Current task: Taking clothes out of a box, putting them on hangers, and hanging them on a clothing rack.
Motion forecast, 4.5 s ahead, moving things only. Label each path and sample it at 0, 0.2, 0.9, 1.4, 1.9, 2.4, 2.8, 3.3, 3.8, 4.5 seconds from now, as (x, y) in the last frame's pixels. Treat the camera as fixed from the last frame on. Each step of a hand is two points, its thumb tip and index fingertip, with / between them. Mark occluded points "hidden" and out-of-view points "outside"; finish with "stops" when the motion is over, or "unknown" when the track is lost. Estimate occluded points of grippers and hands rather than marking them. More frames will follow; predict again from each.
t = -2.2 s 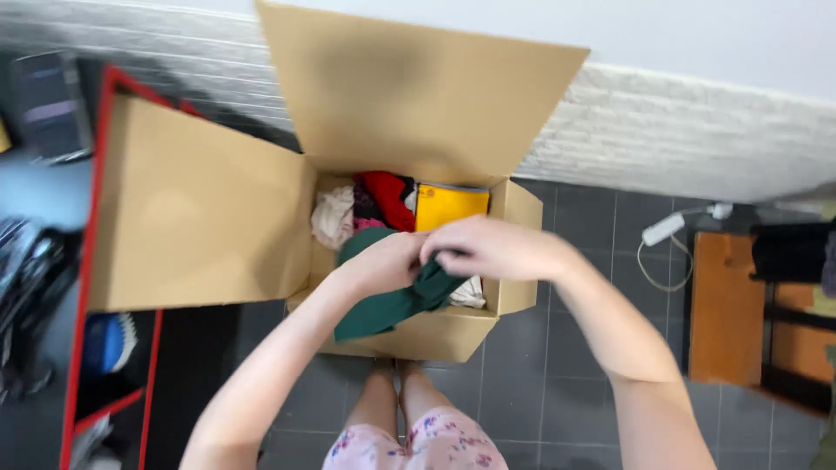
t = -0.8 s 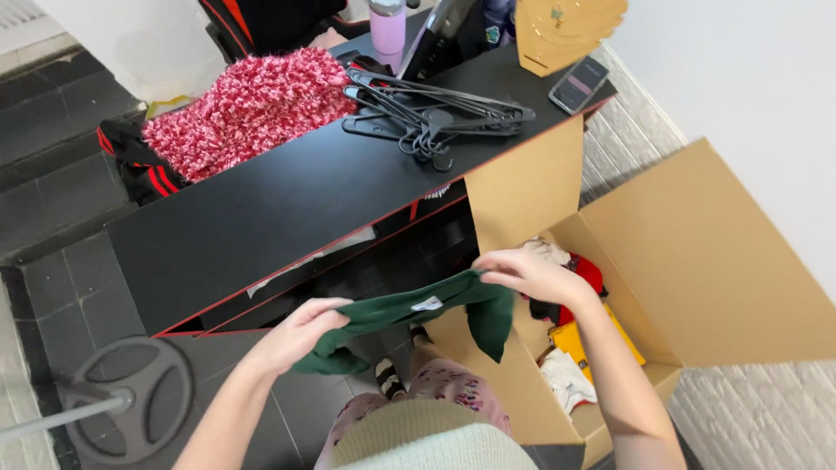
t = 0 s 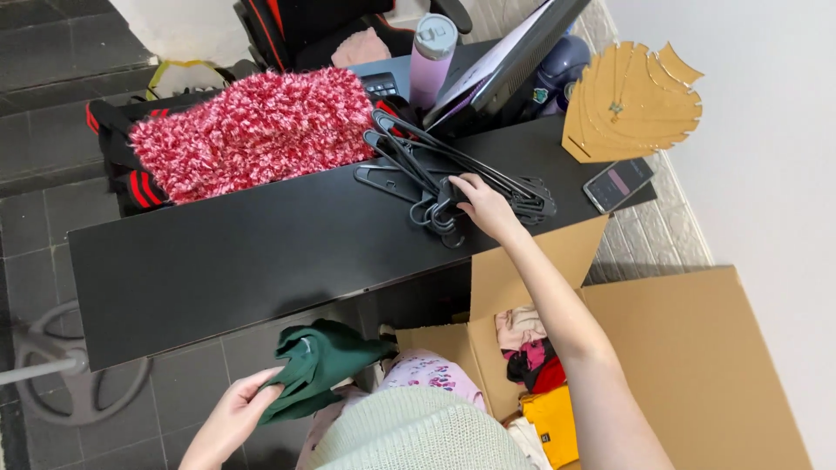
dark green T-shirt: (324, 362) (331, 350) (255, 376) (193, 453) outside outside outside outside outside (209, 328)
black plastic hanger: hidden (449, 185) (434, 267) (319, 354) (201, 447) outside outside outside (196, 443) (186, 261)
left hand: (280, 385)/(300, 369) (284, 374)/(307, 361) (222, 391)/(246, 366) (153, 443)/(169, 441) outside outside outside outside outside (60, 329)/(35, 328)
right hand: (461, 206)/(451, 178) (470, 196)/(457, 174) (439, 261)/(451, 260) (310, 352)/(325, 346) (238, 446)/(245, 453) (259, 369)/(246, 362) (292, 359)/(278, 353) (198, 463)/(196, 460) (269, 439)/(262, 415) (331, 238)/(331, 234)

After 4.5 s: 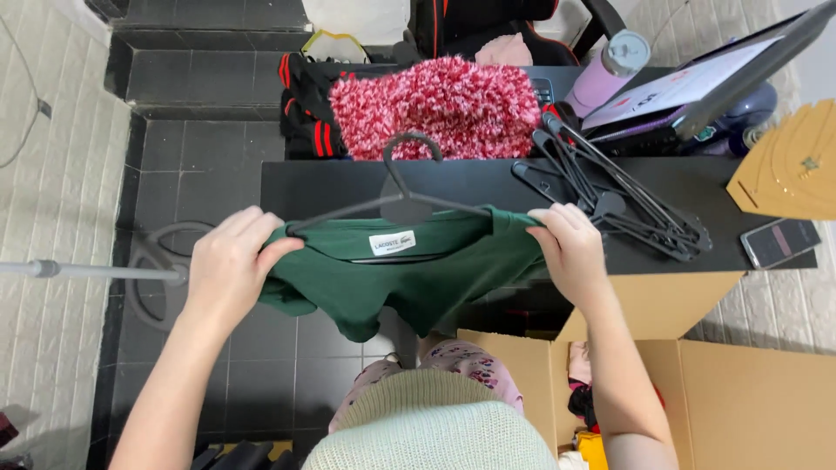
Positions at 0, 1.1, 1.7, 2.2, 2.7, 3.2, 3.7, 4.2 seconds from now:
dark green T-shirt: (398, 274) (393, 175) (384, 180) stops
bright yellow T-shirt: (590, 450) (590, 450) (590, 450) (590, 450) (590, 450) (591, 467) outside outside
black plastic hanger: (405, 209) (396, 67) hidden hidden hidden hidden hidden hidden
left hand: (299, 240)/(276, 234) (368, 250)/(368, 231) (444, 340)/(450, 345) (458, 382)/(454, 384) (529, 403)/(549, 401) (522, 399)/(536, 395) (602, 448)/(588, 432) outside
right hand: (530, 222)/(528, 218) (482, 110)/(486, 101) (533, 424)/(531, 420) outside (586, 469)/(597, 467) (610, 456)/(617, 452) outside outside

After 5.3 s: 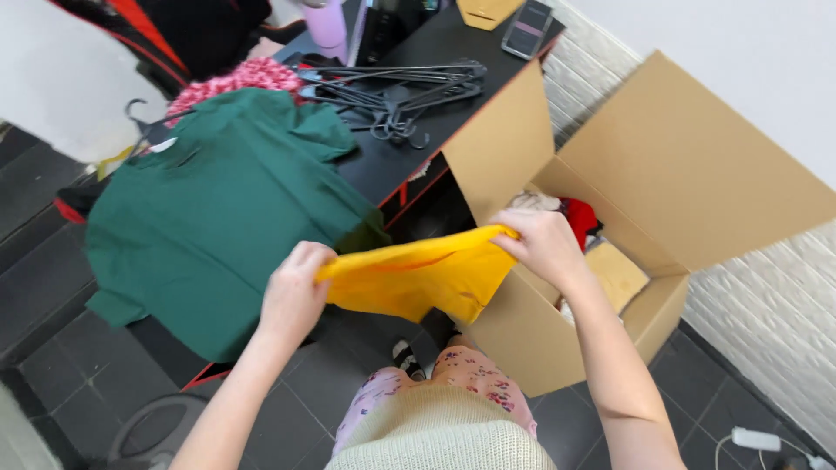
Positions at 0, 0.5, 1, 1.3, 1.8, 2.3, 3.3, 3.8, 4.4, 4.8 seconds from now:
bright yellow T-shirt: (418, 274) (374, 272) (331, 280) (338, 260) (295, 258) (255, 312) outside (236, 440) (255, 428) (227, 440)
black plastic hanger: hidden hidden hidden (394, 93) (387, 118) (339, 170) (218, 329) (214, 390) (204, 443) (205, 411)
left hand: (327, 277)/(339, 258) (336, 267)/(346, 280) (317, 273)/(335, 275) (313, 265)/(334, 272) (256, 261)/(280, 274) (238, 316)/(258, 341) (190, 374)/(174, 362) (198, 434)/(184, 409) outside (199, 455)/(195, 440)
right hand: (495, 235)/(493, 225) (448, 174)/(449, 175) (421, 107)/(388, 92) (414, 90)/(390, 79) (392, 117)/(393, 103) (338, 177)/(344, 164) (241, 341)/(258, 324) (256, 358)/(241, 351) (255, 248)/(241, 241) (216, 376)/(212, 368)

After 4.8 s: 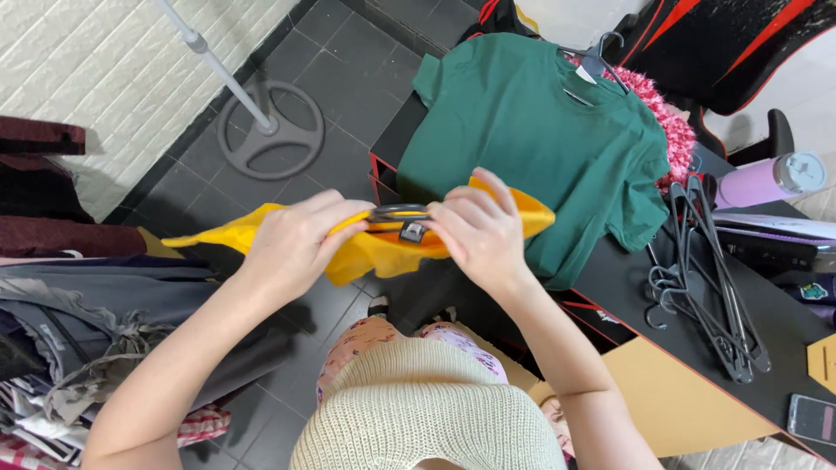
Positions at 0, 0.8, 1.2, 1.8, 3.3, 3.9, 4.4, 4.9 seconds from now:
bright yellow T-shirt: (379, 245) (425, 247) (536, 169) (529, 161) hidden hidden hidden hidden
black plastic hanger: (396, 215) (485, 227) (732, 57) (610, 65) hidden hidden hidden hidden
left hand: (362, 224)/(368, 212) (319, 210)/(321, 182) (436, 151)/(415, 158) (466, 128)/(475, 113) (496, 392)/(507, 404) (487, 389)/(503, 403) (500, 399)/(508, 406) outside
right hand: (429, 218)/(431, 210) (589, 278)/(584, 278) (757, 164)/(749, 166) (638, 116)/(640, 120) outside outside outside outside

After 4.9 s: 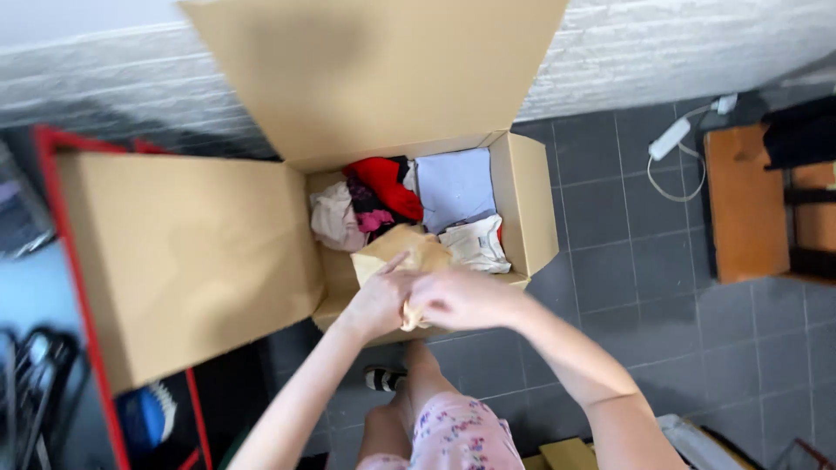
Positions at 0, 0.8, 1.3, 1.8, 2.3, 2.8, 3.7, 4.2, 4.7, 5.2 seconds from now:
pale yellow tank top: (398, 261) outside outside outside outside outside outside outside outside outside
black plastic hanger: hidden hidden hidden hidden (22, 442) outside outside outside outside outside
left hand: (410, 308)/(422, 289) outside outside outside outside outside outside outside outside outside
right hand: (423, 314)/(421, 321) outside outside outside outside outside outside outside outside outside

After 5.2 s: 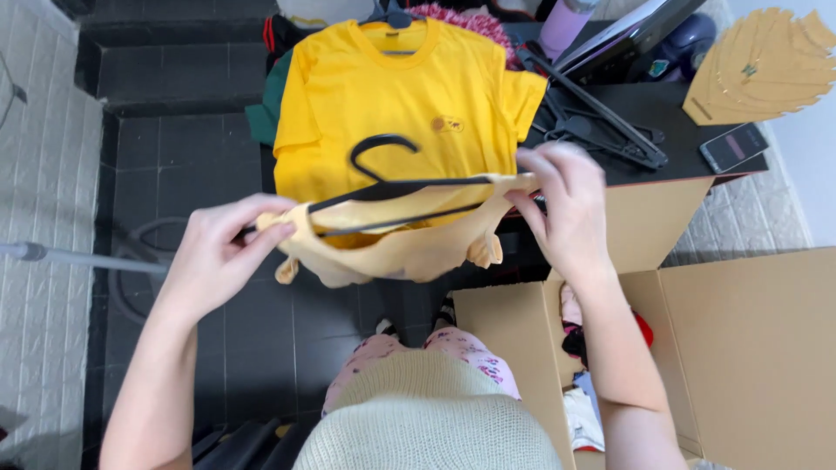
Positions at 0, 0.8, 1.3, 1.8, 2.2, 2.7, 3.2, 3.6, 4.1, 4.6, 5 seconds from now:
pale yellow tank top: (398, 242) (449, 233) (410, 168) (392, 202) stops
white garment: (581, 420) (581, 420) (581, 420) (581, 420) (581, 420) (581, 420) (581, 420) (581, 420) (586, 430) (672, 394) (693, 391)
black plastic hanger: (389, 191) (556, 142) outside (397, 38) (382, 47) (382, 47) hidden hidden hidden hidden hidden
left hand: (292, 226)/(299, 212) (350, 260)/(342, 265) (291, 149)/(290, 150) (361, 190)/(366, 166) (374, 194)/(376, 173) (431, 242)/(439, 246) (476, 337)/(478, 342) (518, 344)/(532, 344) (527, 342)/(542, 343) (638, 390)/(660, 391) (650, 369)/(665, 383)
right hand: (506, 191)/(518, 162) (671, 182)/(666, 186) outside (461, 23)/(466, 35) (503, 73)/(502, 69) (521, 336)/(523, 331) (526, 433)/(526, 431) (565, 446)/(564, 443) (568, 444)/(575, 443) (636, 393)/(640, 390) (682, 398)/(679, 394)

